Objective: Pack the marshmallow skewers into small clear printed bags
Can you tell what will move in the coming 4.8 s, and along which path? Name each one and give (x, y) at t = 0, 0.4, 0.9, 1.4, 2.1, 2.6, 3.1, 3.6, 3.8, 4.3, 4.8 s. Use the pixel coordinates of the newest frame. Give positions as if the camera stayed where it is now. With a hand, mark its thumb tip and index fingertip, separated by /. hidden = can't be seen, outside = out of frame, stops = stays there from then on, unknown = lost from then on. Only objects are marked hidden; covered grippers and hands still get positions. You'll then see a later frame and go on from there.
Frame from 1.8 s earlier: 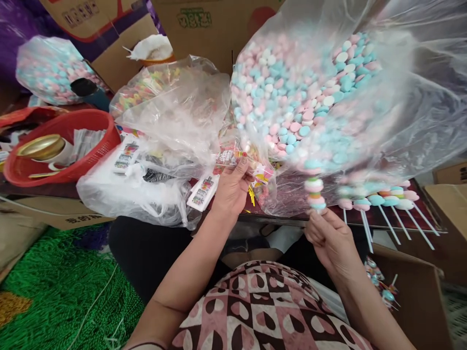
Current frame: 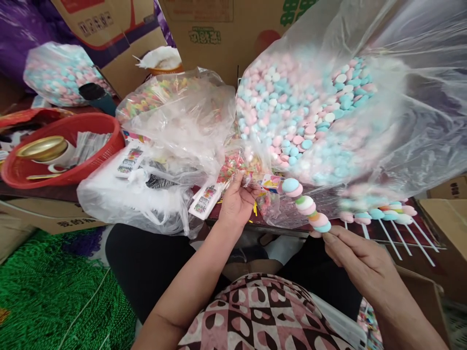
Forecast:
marshmallow skewer with blue ends: (307, 207) (311, 207) (301, 207) (295, 209) (281, 203) (274, 197) (274, 185) (264, 193) (268, 194) (264, 202) (275, 192)
small clear printed bag: (255, 182) (267, 185) (268, 190) (268, 192) (264, 187) (262, 182) (263, 172) (252, 180) (260, 179) (254, 186) (271, 174)
left hand: (241, 169)/(244, 173) (251, 168)/(248, 173) (255, 169)/(252, 173) (259, 171)/(255, 175) (266, 173)/(271, 178) (282, 187)/(279, 191) (280, 189)/(281, 180) (265, 179)/(268, 183) (278, 186)/(282, 195) (260, 175)/(263, 180) (271, 183)/(284, 185)
right hand: (320, 235)/(311, 238) (337, 235)/(332, 237) (327, 228)/(321, 223) (319, 229)/(314, 235) (298, 226)/(292, 222) (289, 220)/(282, 215) (288, 219)/(282, 219) (285, 226)/(279, 231) (280, 226)/(276, 234) (279, 229)/(274, 229) (281, 223)/(278, 230)

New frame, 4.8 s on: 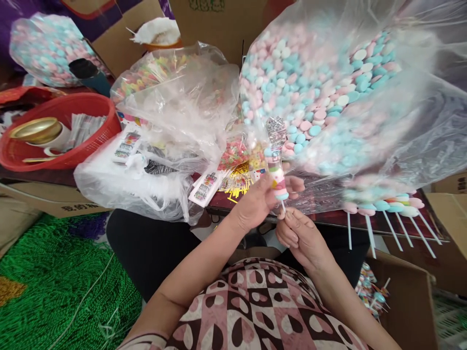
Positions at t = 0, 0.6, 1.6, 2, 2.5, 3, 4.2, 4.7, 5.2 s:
marshmallow skewer with blue ends: (278, 180) (278, 175) (265, 172) (273, 172) (271, 173) (261, 171) (211, 158) stops
small clear printed bag: (276, 160) (273, 162) (262, 166) (271, 169) (270, 171) (260, 169) (211, 156) stops
left hand: (275, 169)/(288, 172) (275, 169)/(286, 172) (278, 170)/(282, 176) (286, 189)/(277, 202) (271, 182)/(279, 189) (280, 187)/(290, 198) (226, 172)/(229, 186) (222, 171)/(226, 184) (222, 168)/(226, 180)
right hand: (283, 212)/(279, 219) (286, 209)/(282, 217) (279, 204)/(275, 209) (290, 204)/(290, 187) (288, 208)/(278, 192) (278, 212)/(267, 207) (247, 197)/(245, 195) (247, 188)/(248, 188) (253, 178)/(246, 176)

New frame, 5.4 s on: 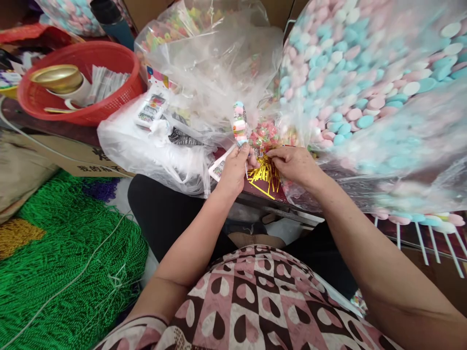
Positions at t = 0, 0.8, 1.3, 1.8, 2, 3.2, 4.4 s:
marshmallow skewer with blue ends: (240, 126) (261, 137) (292, 153) (301, 166) (309, 175) (305, 154) (322, 171)
small clear printed bag: (240, 124) (261, 135) (294, 150) (302, 164) (311, 173) (309, 150) (323, 169)
gold twist tie: (267, 156) (295, 165) (292, 175) (294, 184) (298, 193) (295, 175) (333, 169)
left hand: (252, 139)/(252, 152) (270, 153)/(266, 166) (293, 173)/(283, 184) (299, 176)/(293, 195) (304, 187)/(292, 206) (297, 167)/(292, 190) (314, 162)/(334, 197)
right hand: (276, 158)/(266, 158) (304, 170)/(304, 175) (299, 177)/(295, 182) (295, 179)/(299, 190) (300, 189)/(296, 182) (297, 174)/(296, 182) (334, 172)/(331, 173)

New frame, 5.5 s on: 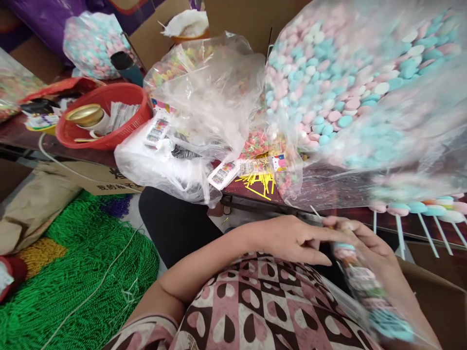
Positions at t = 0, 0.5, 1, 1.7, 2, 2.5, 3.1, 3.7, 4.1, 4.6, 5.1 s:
small clear printed bag: hidden (274, 160) (282, 152) (295, 194) (292, 197) (298, 196) (333, 203) (340, 187) (329, 181) (326, 189) (322, 195)
marshmallow skewer with pink ends: (451, 202) (451, 202) (451, 202) (451, 202) (451, 202) (451, 202) (451, 202) (447, 188) outside (399, 213) (380, 218)
left hand: (329, 261)/(354, 241) (274, 163)/(272, 152) (283, 154)/(282, 157) (298, 195)/(292, 200) (295, 190)/(284, 198) (299, 185)/(288, 195) (331, 199)/(314, 202) (338, 179)/(312, 196) (323, 173)/(312, 192) (315, 177)/(306, 194) (314, 180)/(295, 196)

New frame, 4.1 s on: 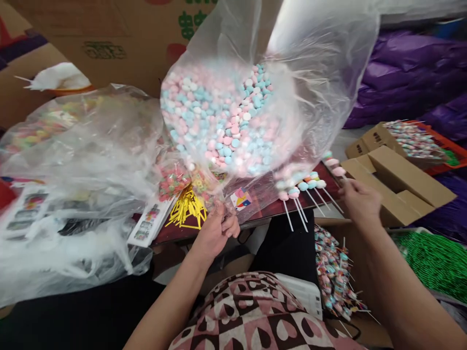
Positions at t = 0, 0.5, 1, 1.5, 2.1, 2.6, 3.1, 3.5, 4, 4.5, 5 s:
small clear printed bag: (236, 203) (235, 212) (234, 217) (234, 220) (240, 231) (232, 229) (210, 205) (203, 199) (198, 185) (187, 194) (171, 212)
marshmallow skewer with pink ends: (333, 166) (288, 206) (281, 215) (284, 215) (274, 227) (263, 228) (248, 214) (240, 215) (233, 212) (220, 215) (209, 224)
left hand: (225, 200)/(231, 215) (219, 208)/(227, 220) (219, 211)/(219, 225) (221, 213)/(227, 227) (231, 216)/(226, 231) (219, 215)/(241, 217) (171, 216)/(227, 210) (218, 204)/(225, 213) (223, 220)/(226, 205) (216, 209)/(226, 210) (184, 202)/(195, 211)
right hand: (347, 180)/(340, 184) (314, 225)/(309, 217) (307, 228)/(302, 220) (306, 227)/(302, 220) (302, 232)/(298, 224) (287, 234)/(281, 227) (268, 233)/(263, 226) (262, 232)/(257, 225) (245, 231)/(243, 235) (232, 231)/(229, 238) (225, 236)/(224, 244)

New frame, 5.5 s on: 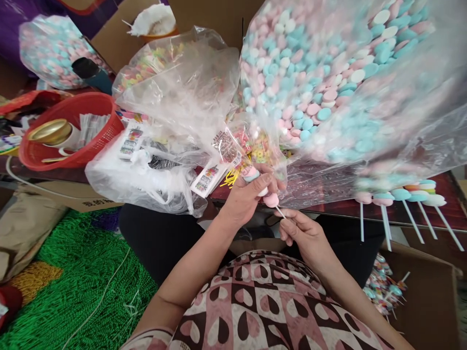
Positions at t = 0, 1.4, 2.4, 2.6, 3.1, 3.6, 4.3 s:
small clear printed bag: (239, 160) (241, 179) (241, 172) (246, 170) (268, 156) (245, 166) (247, 176)
marshmallow skewer with pink ends: (261, 188) (260, 193) (263, 191) (264, 193) (278, 178) (266, 188) (278, 197)
left hand: (277, 177)/(275, 180) (251, 166)/(254, 163) (260, 165)/(260, 168) (269, 174)/(271, 180) (283, 186)/(286, 180) (255, 161)/(258, 159) (242, 159)/(238, 157)
right hand: (280, 216)/(275, 215) (287, 217)/(282, 215) (282, 218)/(276, 210) (277, 222)/(267, 219) (283, 211)/(276, 215) (281, 215)/(273, 214) (301, 221)/(293, 221)

